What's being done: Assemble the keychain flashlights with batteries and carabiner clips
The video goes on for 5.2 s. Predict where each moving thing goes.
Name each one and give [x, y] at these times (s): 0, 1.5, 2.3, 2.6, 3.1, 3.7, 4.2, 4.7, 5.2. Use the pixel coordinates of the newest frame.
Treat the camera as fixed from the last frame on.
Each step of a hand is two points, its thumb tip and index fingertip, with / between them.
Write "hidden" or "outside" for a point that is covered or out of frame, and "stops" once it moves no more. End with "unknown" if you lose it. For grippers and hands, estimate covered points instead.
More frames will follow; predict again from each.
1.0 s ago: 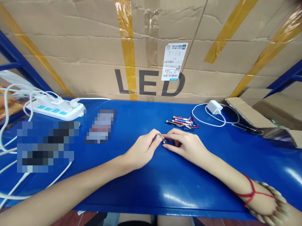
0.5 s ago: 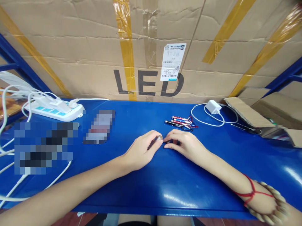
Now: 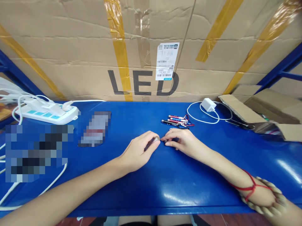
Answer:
silver flashlight body: [155, 139] [160, 149] [158, 143] [157, 146] [155, 146] [155, 143] [153, 138] [147, 134] [149, 138]
flashlight end cap: [165, 143] [165, 148] [162, 143] [162, 146] [162, 146] [161, 143] [160, 136] [152, 130] [152, 135]
silver carabiner clip: hidden hidden hidden [170, 131] [170, 131] [172, 131] [174, 131] [171, 138] [160, 143]
left hand: [158, 140]/[159, 144] [160, 149]/[167, 150] [159, 143]/[166, 145] [159, 147]/[165, 150] [158, 146]/[157, 151] [157, 144]/[161, 144] [157, 140]/[162, 138] [154, 134]/[152, 138] [155, 139]/[152, 143]
right hand: [164, 143]/[160, 142] [162, 153]/[168, 141] [166, 142]/[163, 143] [166, 144]/[164, 148] [163, 145]/[164, 148] [162, 142]/[165, 146] [170, 132]/[170, 131] [172, 139]/[171, 141] [162, 147]/[157, 143]

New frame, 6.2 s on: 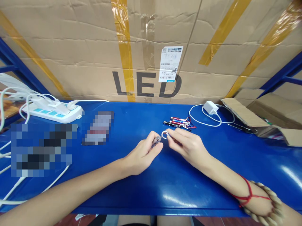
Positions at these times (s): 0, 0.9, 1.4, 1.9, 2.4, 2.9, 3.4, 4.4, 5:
silver flashlight body: [155, 142] [155, 138] [153, 137] [154, 137] [153, 139] [156, 139] [157, 142] [162, 154] [157, 142]
flashlight end cap: [159, 139] [159, 136] [168, 155] [168, 153] [168, 152] [162, 145] [164, 139] [168, 153] [165, 141]
left hand: [162, 143]/[158, 147] [159, 140]/[159, 144] [159, 138]/[161, 138] [158, 138]/[161, 137] [159, 139]/[158, 136] [157, 139]/[163, 139] [160, 143]/[160, 144] [163, 153]/[170, 155] [160, 142]/[167, 142]
right hand: [168, 138]/[164, 138] [168, 140]/[160, 133] [170, 135]/[164, 130] [165, 155]/[162, 144] [162, 157]/[170, 152] [161, 148]/[158, 145] [165, 139]/[164, 137] [165, 158]/[171, 153] [167, 144]/[166, 141]

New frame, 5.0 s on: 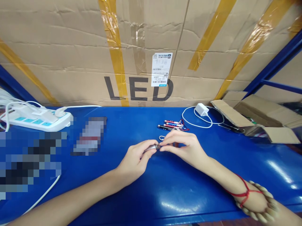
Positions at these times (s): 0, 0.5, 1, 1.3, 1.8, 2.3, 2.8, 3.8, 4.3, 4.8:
silver flashlight body: [151, 148] [154, 152] [153, 155] [152, 155] [151, 152] [155, 157] [152, 150] [153, 156] [154, 158] [153, 152]
flashlight end cap: [158, 147] [159, 152] [159, 154] [159, 153] [158, 151] [163, 156] [159, 149] [159, 156] [161, 157] [159, 152]
left hand: [154, 148]/[161, 147] [155, 152]/[163, 155] [156, 155]/[155, 160] [154, 153]/[154, 160] [155, 153]/[157, 153] [158, 159]/[168, 154] [154, 150]/[161, 151] [157, 157]/[156, 161] [157, 160]/[165, 156] [157, 153]/[162, 153]
right hand: [160, 150]/[160, 146] [165, 151]/[160, 155] [160, 155]/[162, 158] [157, 154]/[164, 158] [157, 150]/[162, 154] [160, 162]/[168, 157] [159, 151]/[163, 149] [157, 155]/[170, 161] [157, 165]/[169, 160] [163, 154]/[160, 152]

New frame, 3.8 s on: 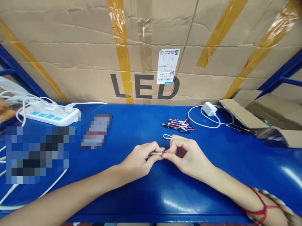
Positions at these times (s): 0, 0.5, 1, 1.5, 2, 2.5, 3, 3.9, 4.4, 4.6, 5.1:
silver flashlight body: [156, 154] [158, 155] [157, 149] [158, 159] [157, 156] [156, 153] [157, 151] [159, 153] [159, 148] [159, 152] [159, 156]
flashlight end cap: [163, 153] [165, 155] [163, 150] [166, 159] [164, 155] [163, 151] [165, 150] [166, 153] [164, 148] [165, 152] [166, 156]
left hand: [160, 155]/[159, 159] [161, 158]/[169, 154] [161, 150]/[166, 151] [162, 161]/[159, 165] [161, 157]/[156, 161] [162, 155]/[159, 157] [163, 154]/[163, 152] [161, 155]/[168, 154] [161, 150]/[166, 152] [161, 152]/[166, 156] [160, 158]/[160, 162]
right hand: [161, 153]/[174, 159] [161, 162]/[173, 159] [167, 152]/[164, 150] [168, 159]/[168, 163] [162, 156]/[170, 160] [162, 151]/[170, 155] [163, 152]/[171, 153] [162, 157]/[172, 153] [171, 147]/[166, 149] [172, 149]/[169, 155] [169, 154]/[171, 160]

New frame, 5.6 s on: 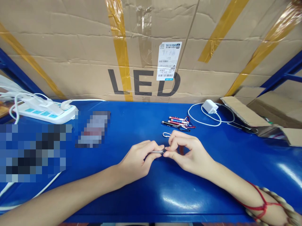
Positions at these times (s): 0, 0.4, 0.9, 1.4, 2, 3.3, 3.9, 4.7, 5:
silver flashlight body: [157, 152] [156, 149] [158, 153] [157, 151] [158, 154] [156, 150] [158, 148] [161, 160] [160, 156]
flashlight end cap: [164, 151] [163, 149] [166, 153] [164, 150] [164, 154] [163, 148] [165, 148] [167, 160] [165, 156]
left hand: [158, 151]/[160, 157] [160, 150]/[161, 152] [160, 154]/[169, 154] [159, 151]/[165, 156] [158, 154]/[165, 161] [161, 150]/[167, 149] [161, 150]/[165, 151] [163, 159]/[165, 165] [161, 155]/[163, 158]
right hand: [163, 151]/[172, 157] [163, 150]/[171, 154] [161, 155]/[173, 154] [171, 148]/[166, 152] [168, 152]/[169, 157] [163, 149]/[168, 152] [164, 151]/[167, 150] [164, 166]/[170, 160] [161, 163]/[169, 161]

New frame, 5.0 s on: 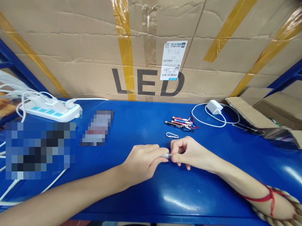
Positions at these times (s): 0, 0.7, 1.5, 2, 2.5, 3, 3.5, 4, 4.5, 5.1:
silver flashlight body: [164, 156] [160, 147] [161, 152] [161, 153] [161, 153] [164, 154] [161, 149] [162, 149] [162, 148] [164, 151]
flashlight end cap: [170, 156] [167, 147] [169, 153] [169, 154] [168, 153] [172, 153] [169, 149] [169, 150] [170, 148] [170, 152]
left hand: [165, 155]/[167, 158] [163, 149]/[169, 148] [164, 152]/[169, 156] [163, 154]/[168, 155] [164, 153]/[163, 157] [167, 155]/[177, 151] [164, 150]/[170, 149] [165, 150]/[172, 152] [165, 150]/[171, 146] [163, 151]/[165, 157]
right hand: [166, 163]/[174, 161] [165, 151]/[170, 148] [169, 152]/[171, 155] [165, 157]/[173, 158] [166, 157]/[174, 158] [169, 160]/[178, 154] [173, 148]/[169, 147] [174, 148]/[169, 147] [174, 147]/[172, 153] [171, 150]/[172, 157]

